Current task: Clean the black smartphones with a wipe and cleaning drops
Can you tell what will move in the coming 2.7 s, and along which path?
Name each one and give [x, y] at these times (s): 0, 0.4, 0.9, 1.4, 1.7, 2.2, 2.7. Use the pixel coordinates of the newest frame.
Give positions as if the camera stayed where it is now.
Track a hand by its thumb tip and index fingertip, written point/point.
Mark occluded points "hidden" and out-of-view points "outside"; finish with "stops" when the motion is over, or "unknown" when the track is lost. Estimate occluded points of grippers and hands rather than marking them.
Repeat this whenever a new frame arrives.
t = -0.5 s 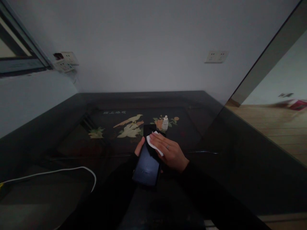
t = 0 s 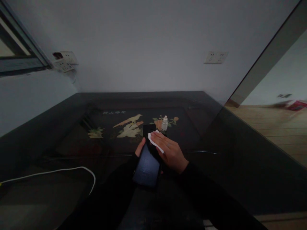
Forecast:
black smartphone with round camera module: hidden hidden [146, 156] [150, 156] [151, 158] [151, 159] [151, 161]
white cleaning wipe: [154, 141] [158, 139] [158, 140] [159, 143] [162, 141] [161, 138] [159, 137]
right hand: [158, 149]/[150, 138] [162, 148]/[153, 138] [163, 148]/[156, 144] [158, 152]/[160, 143] [161, 147]/[162, 146] [161, 142]/[159, 141] [160, 142]/[158, 140]

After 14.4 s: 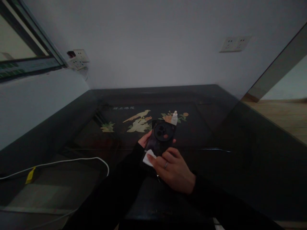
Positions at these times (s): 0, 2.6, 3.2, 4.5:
white cleaning wipe: [149, 158] [166, 143] [174, 132] [174, 130]
right hand: [156, 164]/[149, 155] [170, 148]/[165, 142] [177, 139]/[172, 130] [177, 137]/[171, 130]

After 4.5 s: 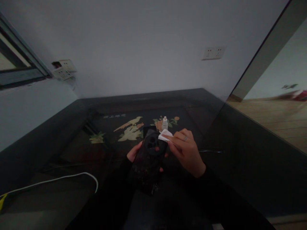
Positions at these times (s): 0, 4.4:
white cleaning wipe: [165, 135] [143, 133]
left hand: [144, 141]/[159, 140] [140, 141]/[148, 131]
right hand: [168, 142]/[162, 136] [144, 143]/[142, 133]

